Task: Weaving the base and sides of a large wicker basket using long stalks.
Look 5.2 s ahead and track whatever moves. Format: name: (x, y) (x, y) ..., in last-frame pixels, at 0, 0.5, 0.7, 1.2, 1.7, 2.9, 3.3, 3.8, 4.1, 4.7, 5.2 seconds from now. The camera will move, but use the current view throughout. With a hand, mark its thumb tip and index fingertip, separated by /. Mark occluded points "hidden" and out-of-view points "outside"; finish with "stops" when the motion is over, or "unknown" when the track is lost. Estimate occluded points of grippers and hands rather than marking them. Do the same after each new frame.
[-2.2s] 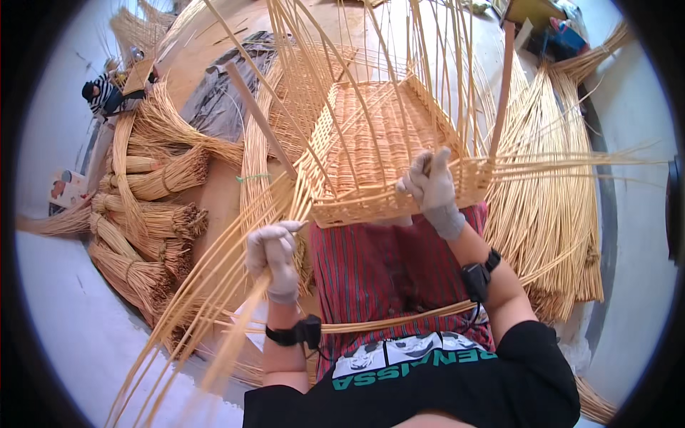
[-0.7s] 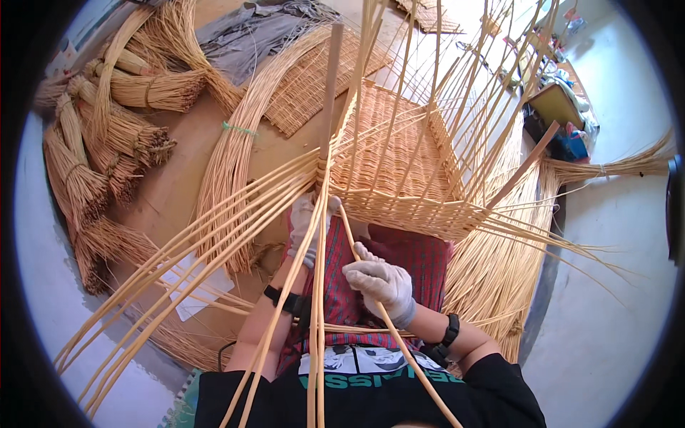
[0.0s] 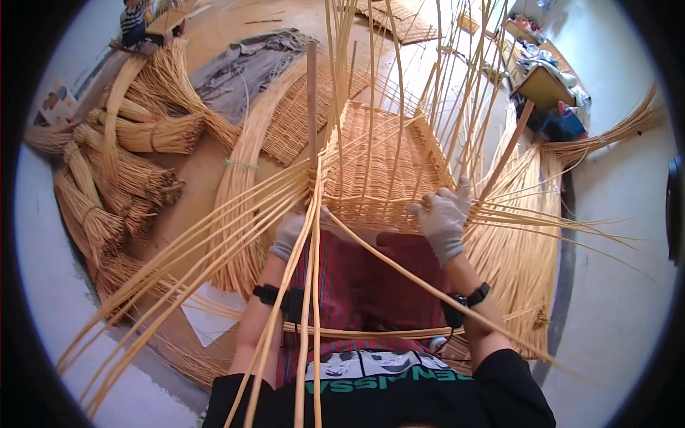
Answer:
partly woven wicker basket: (387, 171) (383, 195) (385, 195) (381, 188) (378, 190) (390, 188) (387, 192) (380, 195) (384, 189) stops
long willow stalk: (433, 291) (409, 327) (413, 349) (428, 219) (446, 218) (340, 116) (343, 123) (448, 230) (463, 232) (469, 191) (468, 235)
left hand: (326, 209)/(322, 205) (304, 245)/(299, 232) (323, 228)/(313, 213) (326, 226)/(308, 202) (328, 227)/(312, 204) (326, 209)/(306, 192) (317, 206)/(303, 194) (304, 230)/(297, 219) (358, 210)/(354, 210) (359, 206)/(352, 208) (369, 207)/(351, 210)
right hand: (413, 206)/(429, 200) (333, 310)/(340, 282) (341, 308)/(339, 295) (403, 216)/(407, 211) (401, 217)/(406, 213) (324, 138)/(318, 102) (319, 126)/(352, 68) (430, 227)/(427, 218) (430, 219)/(434, 213) (453, 190)/(441, 188) (463, 210)/(440, 230)

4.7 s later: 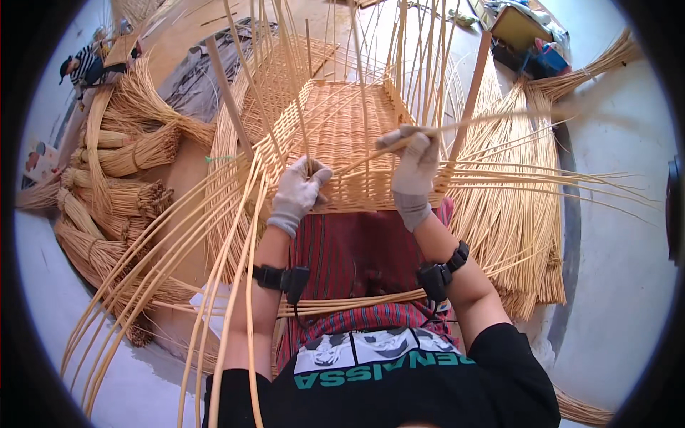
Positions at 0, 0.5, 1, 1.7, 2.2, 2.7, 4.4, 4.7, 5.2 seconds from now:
long willow stalk: (439, 131) (447, 178) (489, 167) (386, 62) (501, 171) (526, 134) hidden hidden hidden
long willow stalk: hidden hidden hidden hidden hidden hidden (255, 299) (450, 138) (394, 131)
left hand: (330, 169)/(324, 173) (340, 168)/(322, 175) (311, 160)/(315, 162) (369, 151)/(368, 163) (382, 143)/(359, 132) (424, 150)/(421, 159) (269, 228)/(251, 211) (306, 174)/(300, 162) (312, 163)/(303, 168)
right hand: (415, 131)/(404, 132) (434, 152)/(414, 176) (389, 144)/(389, 169) (360, 69)/(375, 27) (479, 154)/(469, 147) (467, 105)/(475, 83) (384, 155)/(390, 152) (377, 152)/(383, 150) (382, 128)/(383, 113)

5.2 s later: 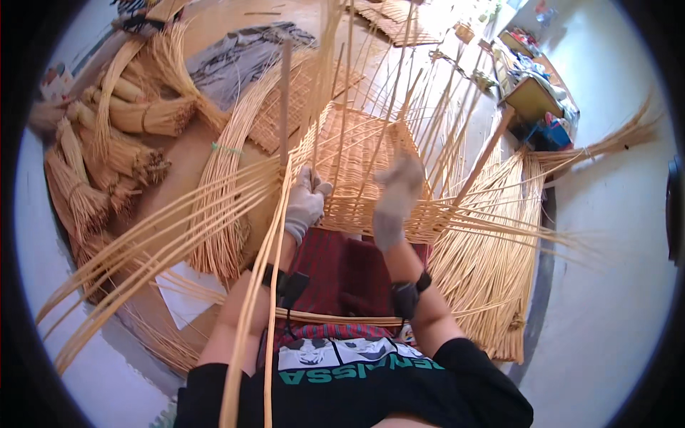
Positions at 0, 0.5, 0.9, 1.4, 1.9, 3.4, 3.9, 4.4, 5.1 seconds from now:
partly woven wicker basket: (364, 177) (364, 176) (368, 176) (367, 177) (397, 180) (371, 182) (371, 182) (387, 185) (402, 194)
long willow stalk: (407, 171) (419, 199) (481, 214) (467, 214) (498, 226) (488, 194) hidden hidden hidden
left hand: (324, 182)/(315, 184) (326, 180)/(312, 169) (368, 194)/(364, 197) (372, 193)/(362, 199) (397, 188)/(392, 163) (430, 217)/(434, 193) (240, 202)/(245, 193) (304, 118)/(314, 135) (300, 205)/(301, 182)
right hand: (402, 166)/(403, 153) (420, 197)/(401, 198) (430, 210)/(436, 205) (450, 201)/(456, 190) (474, 216)/(476, 214) (471, 177)/(466, 178) (469, 185)/(472, 184) (478, 193)/(476, 192) (334, 211)/(339, 192)

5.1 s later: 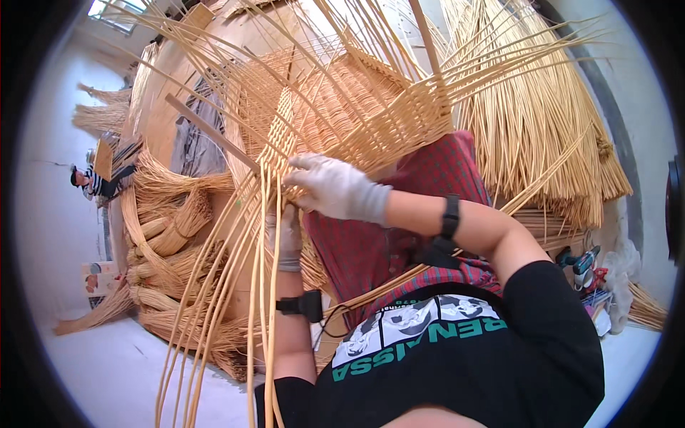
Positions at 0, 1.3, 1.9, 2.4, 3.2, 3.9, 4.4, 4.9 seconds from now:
partly woven wicker basket: (359, 123) (327, 133) (330, 128) (325, 132) (320, 131) (325, 133) (316, 130) (316, 127)
left hand: (290, 205)/(279, 187) (324, 186)/(311, 174) (328, 195)/(305, 171) (319, 173)/(301, 159) (321, 171)/(311, 161) (322, 170)/(292, 157) (308, 174)/(271, 153) (310, 176)/(272, 159)
right hand: (299, 198)/(290, 180) (313, 103)/(320, 100) (319, 141)/(320, 125) (260, 147)/(262, 141) (257, 87)/(271, 49) (337, 118)/(327, 105) (295, 77)/(306, 41) (372, 78)/(378, 55)

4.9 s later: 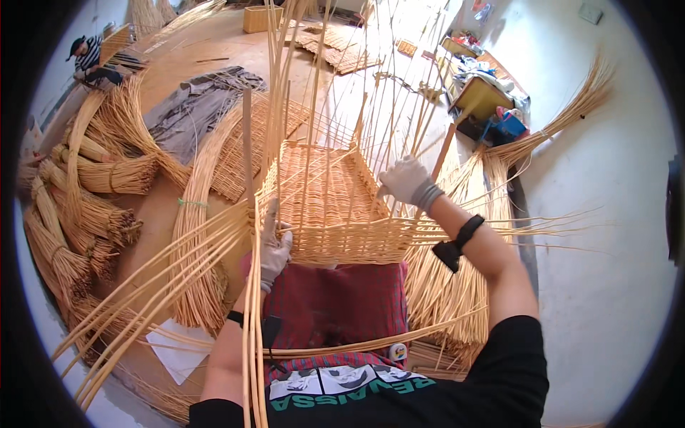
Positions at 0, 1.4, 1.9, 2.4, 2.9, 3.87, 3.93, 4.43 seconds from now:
long willow stalk: hidden (226, 349) (207, 317) (368, 215) (270, 140) (406, 235) (403, 234) (361, 168)
left hand: (289, 235)/(271, 200) (241, 288)/(231, 256) (235, 261)/(240, 257) (283, 238)/(273, 227) (277, 229)/(262, 225) (275, 241)/(271, 234) (303, 231)/(299, 220) (305, 215)/(299, 228)
right hand: (380, 196)/(395, 182) (238, 379)/(225, 356) (369, 201)/(358, 213) (355, 214)/(355, 213) (278, 155)/(279, 142) (368, 229)/(369, 223) (376, 233)/(379, 228) (352, 178)/(360, 151)

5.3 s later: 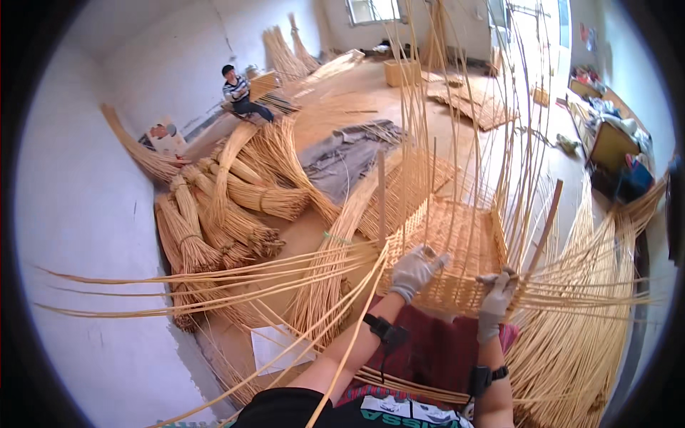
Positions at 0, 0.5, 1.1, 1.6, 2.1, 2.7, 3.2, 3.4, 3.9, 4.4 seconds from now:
partly woven wicker basket: (452, 257) (450, 251) (448, 253) (442, 252) (442, 252) (442, 251) (442, 251) (442, 252) (442, 250) (428, 247)
long willow stalk: (519, 285) (518, 277) (517, 277) (513, 277) (512, 278) (512, 278) (512, 277) (512, 278) (511, 277) (498, 271)
left hand: (448, 259)/(426, 255) (448, 260)/(424, 249) (447, 259)/(425, 251) (446, 260)/(424, 254) (444, 261)/(424, 255) (443, 259)/(423, 252) (443, 259)/(424, 252) (443, 260)/(424, 252) (456, 268)/(447, 242) (440, 356)/(459, 334)
right hand: (505, 274)/(504, 266) (505, 271)/(502, 264) (505, 272)/(503, 264) (502, 272)/(497, 266) (502, 274)/(497, 267) (503, 274)/(498, 267) (503, 274)/(497, 267) (504, 275)/(498, 267) (501, 273)/(496, 268) (475, 274)/(470, 267)

